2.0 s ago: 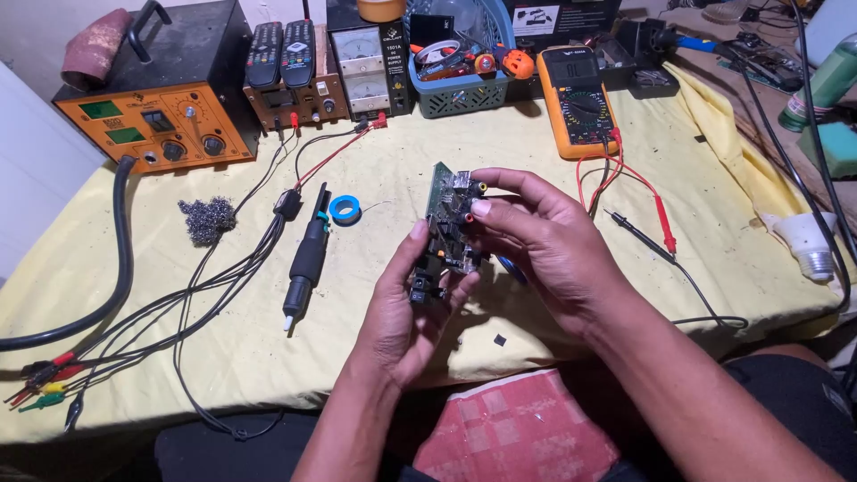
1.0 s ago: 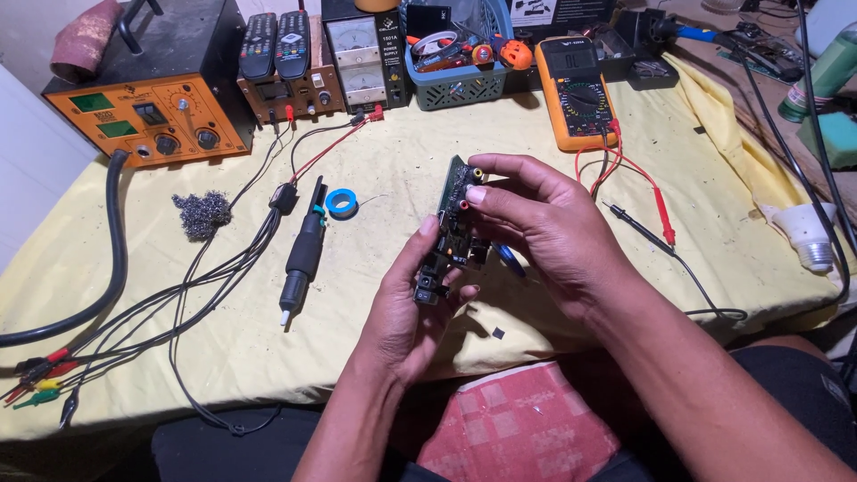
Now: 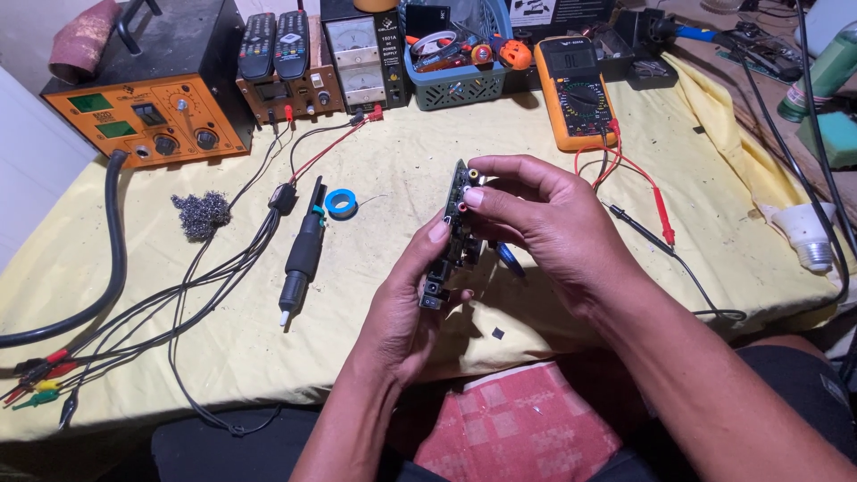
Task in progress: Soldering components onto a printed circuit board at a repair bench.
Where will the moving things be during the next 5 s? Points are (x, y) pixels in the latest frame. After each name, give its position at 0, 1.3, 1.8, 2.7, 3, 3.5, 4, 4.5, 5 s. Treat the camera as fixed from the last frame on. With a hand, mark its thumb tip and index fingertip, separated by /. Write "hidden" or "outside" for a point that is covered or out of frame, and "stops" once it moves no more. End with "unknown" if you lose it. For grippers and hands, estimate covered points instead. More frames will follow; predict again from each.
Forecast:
green printed circuit board: (453, 234) (460, 241) (458, 242) (460, 241) (462, 239) (469, 233) (458, 220) (455, 217) (453, 211)
left hand: (444, 225)/(465, 201) (463, 237)/(467, 203) (460, 239)/(465, 206) (461, 237)/(470, 210) (466, 234)/(473, 203) (479, 236)/(466, 197) (492, 236)/(458, 192) stops
right hand: (468, 199)/(464, 167) (477, 203)/(472, 175) (476, 205)/(471, 175) (477, 201)/(477, 175) (480, 199)/(480, 170) (487, 201)/(481, 171) (505, 203)/(489, 170) (508, 201)/(495, 168) (511, 202)/(496, 166)

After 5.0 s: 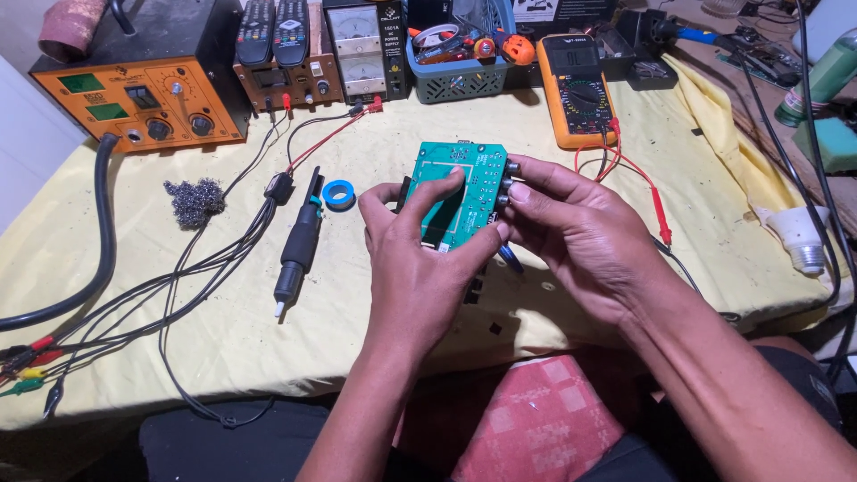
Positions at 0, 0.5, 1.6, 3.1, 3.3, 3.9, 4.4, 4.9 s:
green printed circuit board: (455, 205) (453, 203) (450, 195) (432, 193) (445, 206) (464, 192) (472, 187) (475, 191)
left hand: (501, 229)/(467, 179) (501, 229)/(466, 178) (500, 232)/(467, 176) (469, 249)/(396, 136) (494, 248)/(392, 137) (512, 237)/(408, 113) (497, 232)/(427, 100) (496, 239)/(433, 109)
right hand: (513, 197)/(499, 161) (514, 199)/(497, 165) (513, 189)/(500, 169) (464, 251)/(463, 210) (491, 208)/(489, 174) (515, 179)/(517, 178) (522, 180)/(523, 162) (523, 179)/(520, 173)

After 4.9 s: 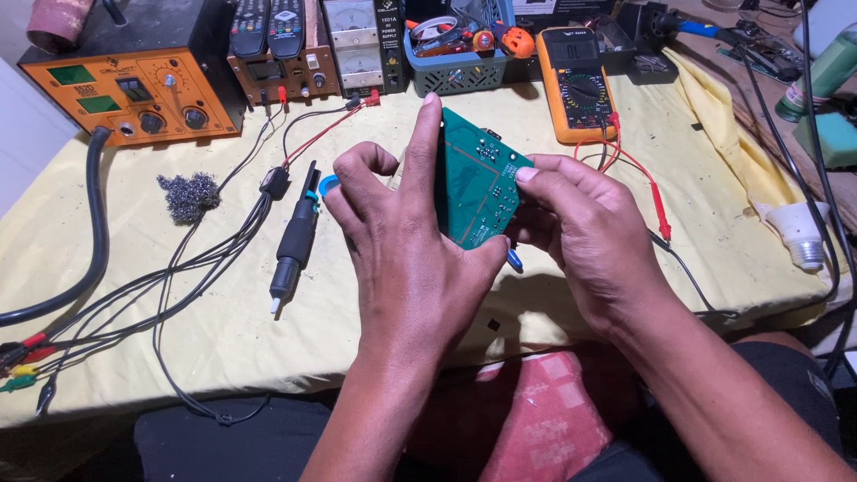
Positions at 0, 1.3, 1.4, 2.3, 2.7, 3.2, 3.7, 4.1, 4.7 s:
green printed circuit board: (473, 186) (442, 187) (442, 186) (453, 191) (463, 196) (470, 193) (493, 236) (482, 271) (471, 262)
left hand: (494, 236)/(430, 102) (486, 239)/(395, 155) (490, 235)/(395, 151) (497, 245)/(407, 146) (492, 253)/(427, 156) (499, 242)/(434, 164) (481, 201)/(428, 168) (470, 211)/(481, 222) (443, 200)/(463, 213)
right hand: (521, 174)/(519, 168) (462, 212)/(460, 184) (461, 211)/(462, 181) (461, 214)/(454, 184) (450, 212)/(461, 178) (464, 209)/(465, 163) (506, 191)/(500, 168) (488, 223)/(480, 185) (478, 229)/(465, 223)

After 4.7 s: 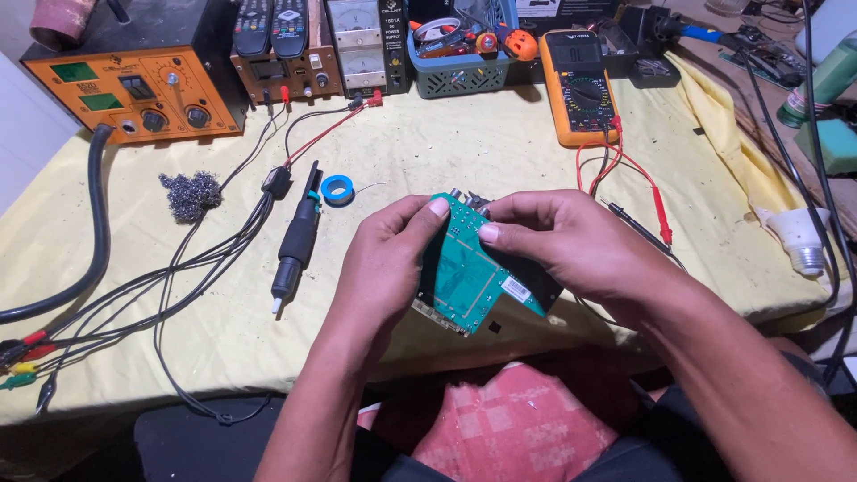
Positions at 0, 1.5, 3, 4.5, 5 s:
left hand: (445, 203)/(465, 216) (421, 203)/(439, 231) (446, 211)/(457, 236) (462, 205)/(461, 219) (467, 209)/(462, 205)
right hand: (479, 233)/(467, 226) (477, 243)/(460, 224) (463, 213)/(452, 216) (476, 211)/(464, 201) (476, 198)/(462, 187)

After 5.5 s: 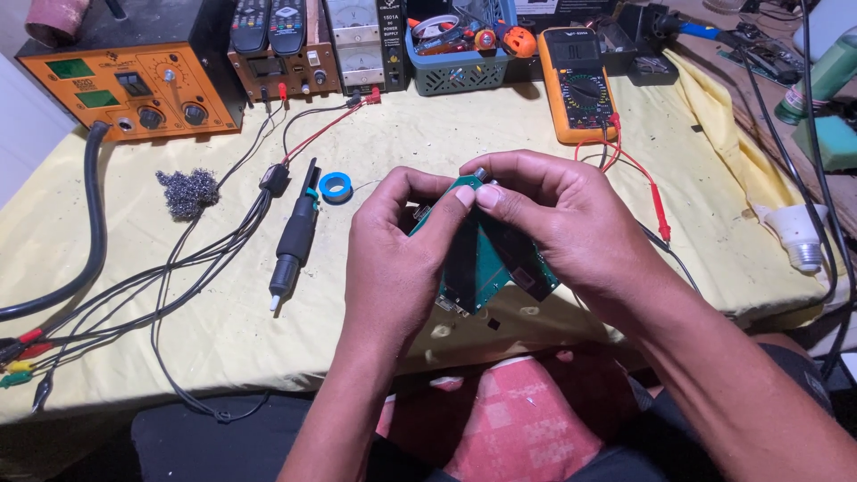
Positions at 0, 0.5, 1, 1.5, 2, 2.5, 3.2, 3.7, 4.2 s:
green printed circuit board: (482, 249) (474, 246) (467, 222) (437, 190) (445, 236) (452, 231) (466, 222) (491, 221) (498, 218)
left hand: (464, 188)/(459, 200) (455, 196)/(455, 198) (444, 197)/(421, 168) (423, 202)/(396, 167) (411, 195)/(406, 155) (435, 192)/(448, 155) (452, 196)/(449, 161) (466, 197)/(470, 156) (468, 186)/(473, 154)
right hand: (476, 197)/(462, 173) (472, 198)/(456, 175) (467, 202)/(465, 167) (437, 211)/(440, 172) (437, 204)/(432, 172) (440, 188)/(449, 165) (467, 173)/(458, 162) (479, 178)/(470, 145) (480, 165)/(482, 140)

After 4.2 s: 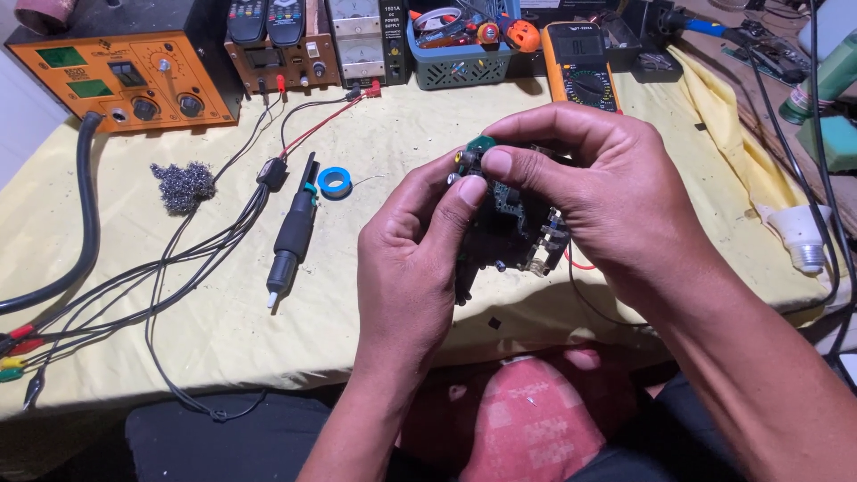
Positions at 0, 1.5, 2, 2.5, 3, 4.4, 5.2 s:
green printed circuit board: (503, 217) (448, 184) (445, 194) (430, 215) (412, 220) stops
blue solder wire spool: (333, 182) (333, 182) (333, 182) (333, 182) (333, 182) (352, 169) (336, 155)
left hand: (474, 184)/(479, 151) (425, 202)/(386, 161) (451, 211)/(392, 178) (447, 233)/(385, 201) (428, 240)/(377, 211) (358, 189)/(352, 157) (312, 141)/(328, 136)
right hand: (485, 162)/(488, 136) (505, 181)/(498, 148) (497, 193)/(486, 158) (472, 213)/(458, 183) (447, 216)/(448, 182) (591, 217)/(579, 207) (586, 228)/(571, 210)

